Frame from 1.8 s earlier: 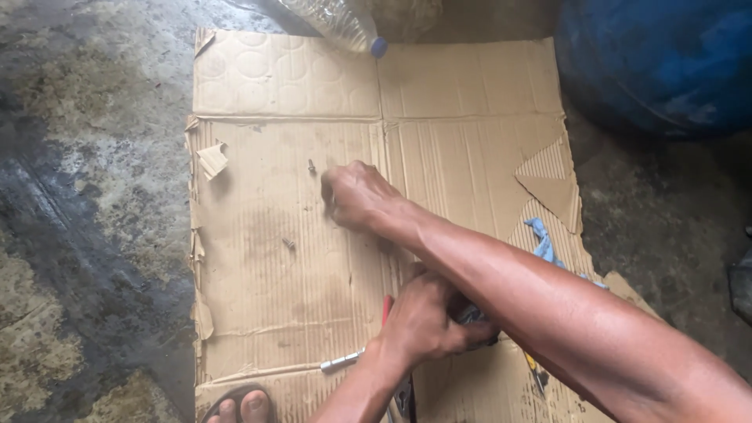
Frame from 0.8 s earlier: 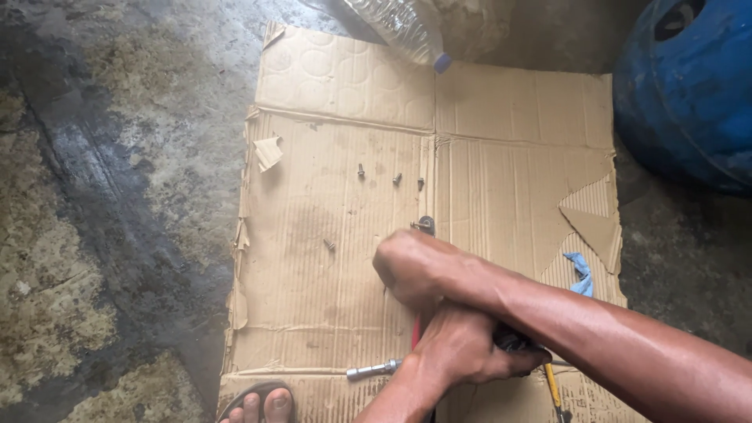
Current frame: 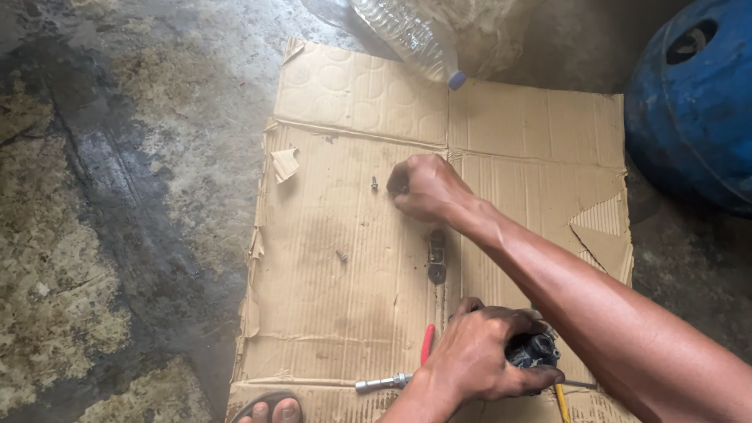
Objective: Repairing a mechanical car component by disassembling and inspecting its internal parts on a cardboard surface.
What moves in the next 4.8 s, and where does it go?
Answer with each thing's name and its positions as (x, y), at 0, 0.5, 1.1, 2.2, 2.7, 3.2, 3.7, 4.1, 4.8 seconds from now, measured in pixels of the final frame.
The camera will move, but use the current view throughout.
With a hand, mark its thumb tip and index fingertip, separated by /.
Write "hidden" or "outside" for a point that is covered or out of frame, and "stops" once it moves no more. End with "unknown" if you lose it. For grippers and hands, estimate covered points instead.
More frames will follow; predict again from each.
dark metal carburetor: (530, 351) (530, 348) (526, 348) (542, 353) (552, 368) (552, 375) (551, 377) (551, 375) (544, 375)
left hand: (554, 384)/(540, 334) (551, 382)/(537, 335) (554, 378)/(536, 339) (560, 377)/(548, 327) (568, 381)/(558, 330) (576, 386)/(557, 333) (575, 389)/(553, 336) stops
right hand: (405, 195)/(394, 186) (425, 177)/(421, 173) (363, 184)/(372, 174) (512, 214)/(505, 229) (583, 346)/(562, 342) (575, 348)/(556, 343) (575, 358)/(565, 340) (577, 362)/(569, 346) (584, 361)/(572, 351)

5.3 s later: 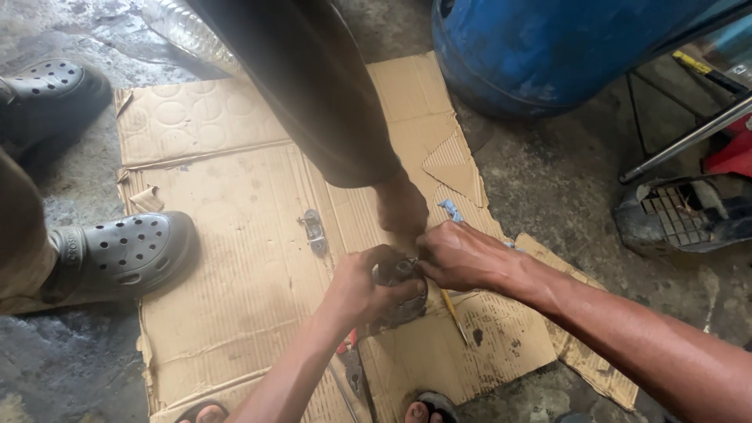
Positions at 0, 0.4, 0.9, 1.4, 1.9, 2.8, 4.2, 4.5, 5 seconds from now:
dark metal carburetor: (402, 288) (401, 288) (400, 289) (400, 291) (400, 293) (398, 291) (396, 290) (392, 292) (383, 299)
left hand: (416, 284)/(407, 263) (416, 287)/(402, 260) (415, 287)/(400, 258) (416, 290)/(400, 259) (416, 291)/(400, 261) (414, 290)/(398, 260) (411, 290)/(393, 258) (411, 290)/(391, 260) (395, 267)/(389, 270)
right hand: (422, 264)/(431, 260) (420, 262)/(432, 259) (416, 268)/(432, 264) (419, 272)/(433, 268) (419, 268)/(436, 272) (419, 267)/(435, 274) (419, 248)/(434, 267) (446, 240)/(435, 248) (407, 287)/(401, 281)

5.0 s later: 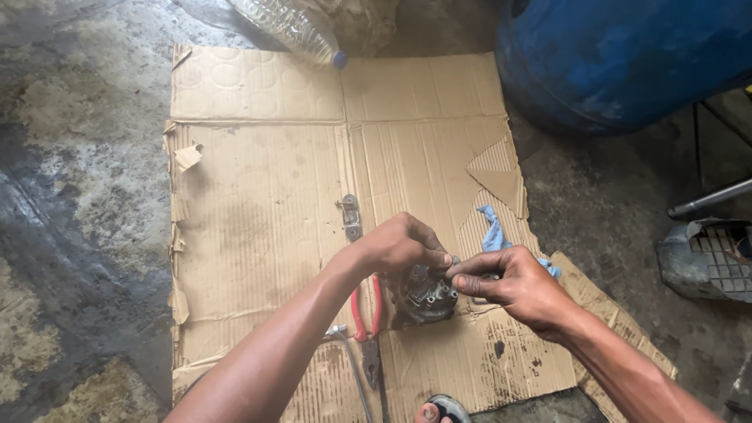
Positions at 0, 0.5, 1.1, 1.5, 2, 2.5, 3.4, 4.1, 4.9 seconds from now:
dark metal carburetor: (428, 291) (420, 292) (415, 298) stops
left hand: (446, 261)/(436, 264) (442, 267)/(435, 265) (443, 268)/(437, 263) (442, 268)/(436, 265) (439, 267)/(436, 263) (429, 266)/(436, 265) (436, 264)/(438, 262) stops
right hand: (457, 283)/(449, 277) (429, 314)/(430, 298) (430, 311)/(429, 296) (429, 318)/(426, 296) (429, 311)/(431, 300) (418, 319)/(419, 292) (415, 315)/(437, 298) (430, 310)/(441, 297) (422, 316)/(438, 298)

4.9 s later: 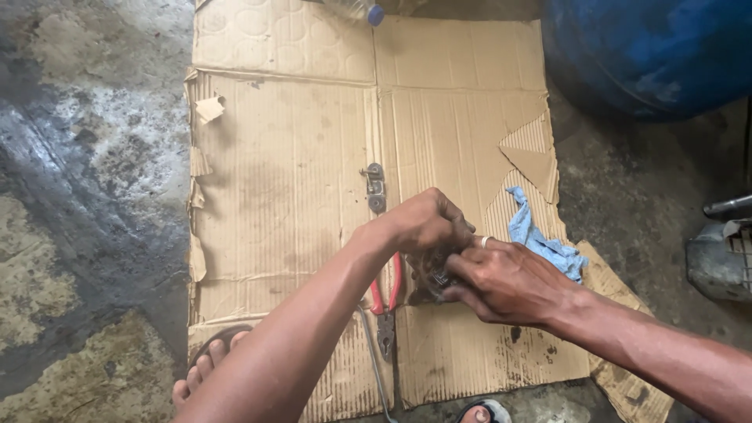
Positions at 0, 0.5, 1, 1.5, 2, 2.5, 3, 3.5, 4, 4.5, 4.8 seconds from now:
left hand: (463, 242)/(467, 241) (473, 242)/(470, 237) (470, 243)/(469, 237) (470, 241)/(467, 238) (458, 238)/(465, 238) (445, 235)/(458, 240) (447, 233)/(460, 236) (455, 237)/(463, 236) (453, 234)/(461, 235) (461, 242)/(465, 240) (454, 237)/(459, 240)
right hand: (447, 295)/(463, 278) (486, 287)/(467, 278) (480, 258)/(474, 279) (487, 272)/(467, 274) (445, 273)/(451, 269) (432, 268)/(436, 259) (427, 261)/(441, 263) (436, 272)/(434, 259) (427, 256)/(437, 252) (440, 266)/(435, 257) (431, 265)/(440, 263)

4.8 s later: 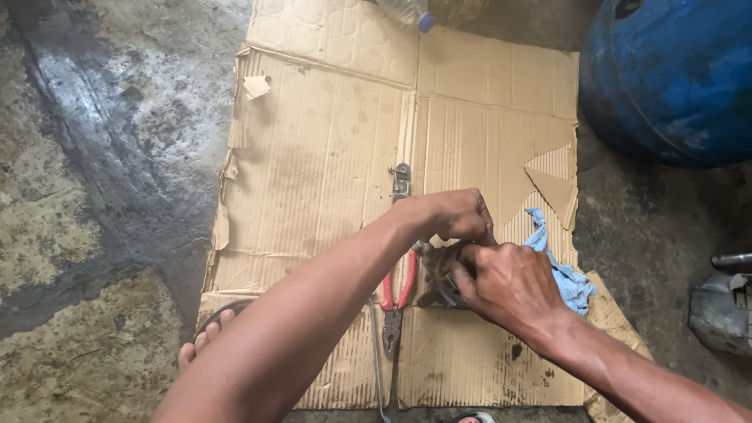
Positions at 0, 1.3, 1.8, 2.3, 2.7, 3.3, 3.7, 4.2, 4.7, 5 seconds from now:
dark metal carburetor: (444, 280) (438, 278) (464, 276) (485, 276) stops
left hand: (480, 245)/(484, 249) (482, 246)/(479, 246) (498, 254)/(480, 214) (512, 259)/(441, 198) (510, 255)/(433, 202) (495, 258)/(440, 206) (493, 260)/(444, 204) stops
right hand: (456, 267)/(464, 268) (463, 261)/(469, 257) (525, 281)/(517, 277) (504, 221)/(492, 212) (482, 237)/(472, 231) (481, 239)/(477, 230) (474, 233)/(496, 237) (479, 239)/(495, 239) (474, 240)/(486, 237) (469, 241)/(483, 235)

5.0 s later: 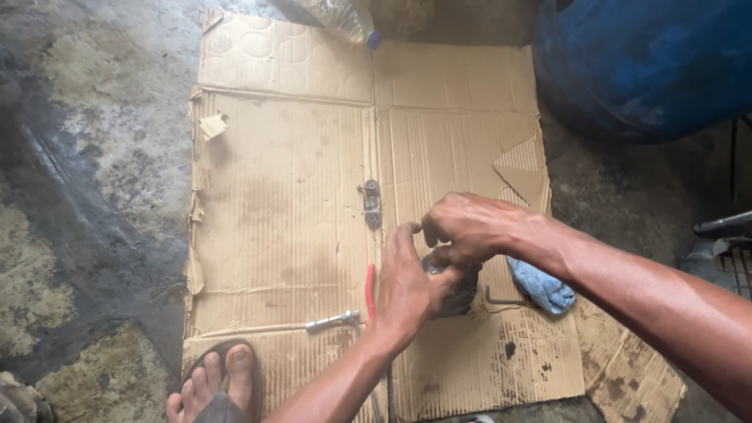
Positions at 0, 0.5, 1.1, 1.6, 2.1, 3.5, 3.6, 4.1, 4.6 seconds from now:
left hand: (459, 271)/(414, 226) (461, 271)/(414, 226) (462, 276)/(417, 233) (460, 276)/(415, 232) (464, 272)/(415, 230) (469, 262)/(418, 238) (469, 260)/(419, 237) (472, 259)/(420, 237) (476, 261)/(422, 237)
right hand: (438, 257)/(451, 249) (443, 254)/(452, 248) (442, 257)/(445, 244) (445, 257)/(450, 249) (444, 254)/(459, 249) (460, 251)/(461, 249) (459, 251)/(460, 249) (469, 252)/(463, 246) (475, 248)/(478, 249)

